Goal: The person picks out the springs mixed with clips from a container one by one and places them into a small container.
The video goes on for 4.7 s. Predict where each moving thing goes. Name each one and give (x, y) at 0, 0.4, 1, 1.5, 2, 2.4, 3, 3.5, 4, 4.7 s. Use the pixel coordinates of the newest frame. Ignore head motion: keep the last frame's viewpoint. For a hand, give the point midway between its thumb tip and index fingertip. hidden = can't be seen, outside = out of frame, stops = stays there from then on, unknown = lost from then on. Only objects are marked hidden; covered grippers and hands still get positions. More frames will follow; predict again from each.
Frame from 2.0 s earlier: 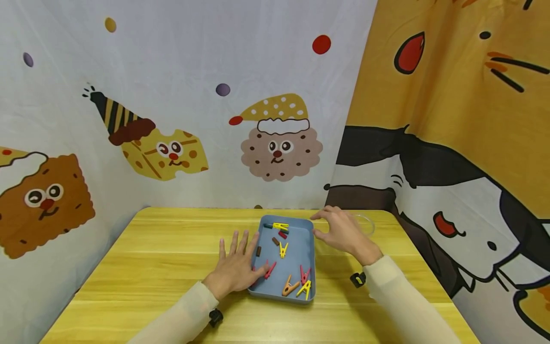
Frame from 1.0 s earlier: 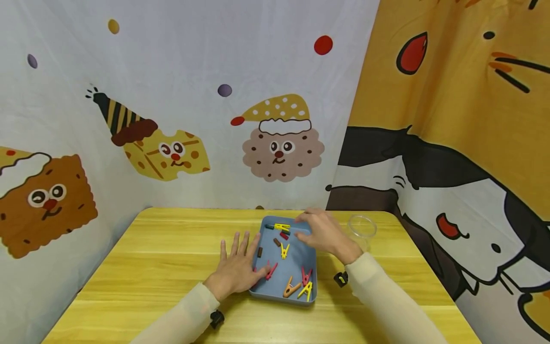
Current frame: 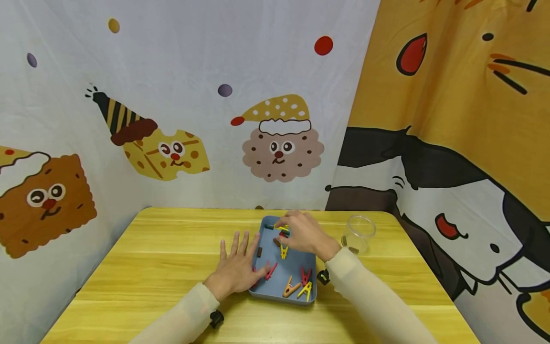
small dark brown spring: (259, 252) (259, 252) (259, 252) (259, 252) (259, 252) (261, 251) (261, 251) (263, 248) (267, 246) (272, 243)
right hand: (276, 235) (270, 239) (265, 246) (263, 250) (261, 254) (261, 255) (262, 255) (264, 252) (266, 251) (271, 248)

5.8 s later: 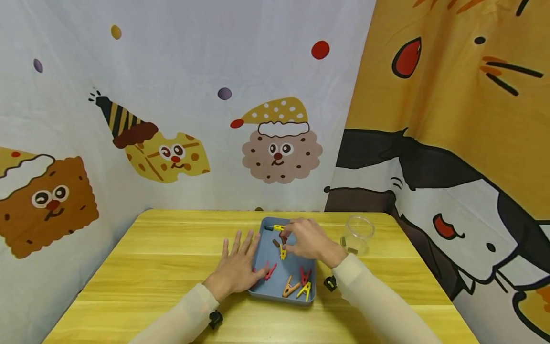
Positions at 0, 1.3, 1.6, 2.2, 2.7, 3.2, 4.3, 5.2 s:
small dark brown spring: (284, 240) (304, 231) (309, 230) (323, 225) (331, 223) (337, 221) (350, 218) (353, 220)
right hand: (284, 244) (305, 237) (310, 234) (324, 229) (331, 226) (338, 225) (351, 221) (355, 223)

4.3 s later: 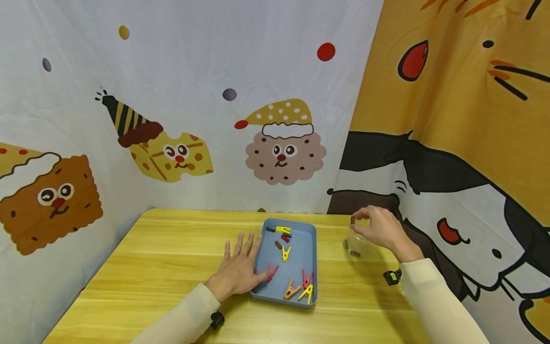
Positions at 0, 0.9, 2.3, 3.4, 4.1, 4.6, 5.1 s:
right hand: (354, 224) (358, 226) (358, 225) (349, 224) (341, 225) (335, 224) (328, 226)

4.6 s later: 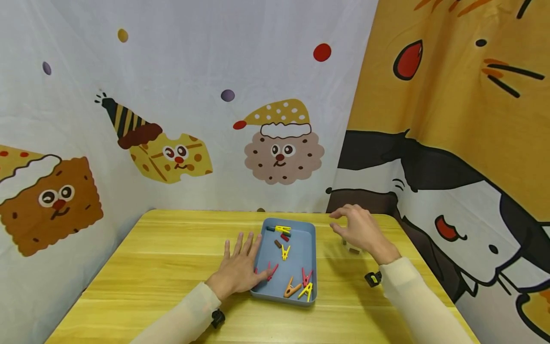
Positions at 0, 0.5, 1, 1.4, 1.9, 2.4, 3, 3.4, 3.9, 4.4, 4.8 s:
right hand: (334, 222) (326, 224) (318, 224) (311, 224) (303, 225) (295, 225) (286, 228) (280, 232) (277, 236) (275, 243) (276, 245)

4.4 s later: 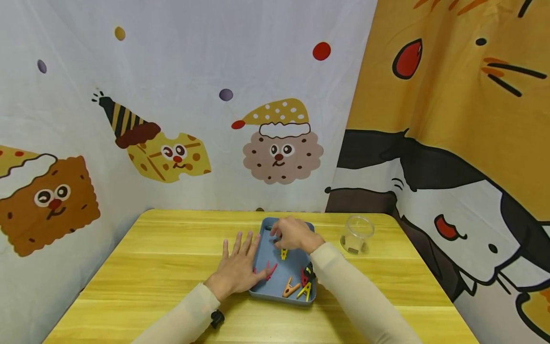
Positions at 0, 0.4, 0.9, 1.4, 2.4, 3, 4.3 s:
small dark brown spring: (278, 244) (278, 244) (277, 243) (276, 242) (277, 241) (278, 238) (291, 234)
right hand: (274, 243) (275, 245) (276, 246) (277, 245) (276, 244) (277, 241) (291, 237)

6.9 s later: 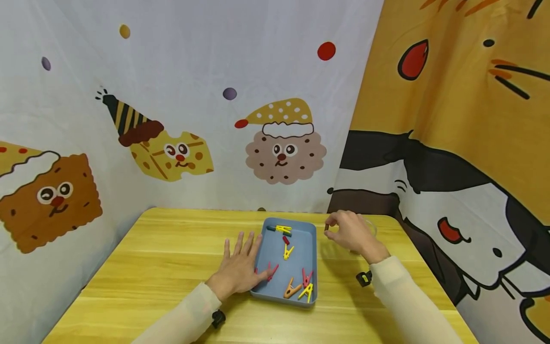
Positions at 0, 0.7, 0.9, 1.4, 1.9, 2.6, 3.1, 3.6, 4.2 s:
small dark brown spring: (327, 227) (335, 226) (336, 225) (340, 223) (348, 221) (357, 221) (358, 223) hidden hidden
right hand: (328, 231) (336, 230) (337, 229) (342, 226) (349, 224) (357, 224) (359, 226) (358, 224) (354, 221)

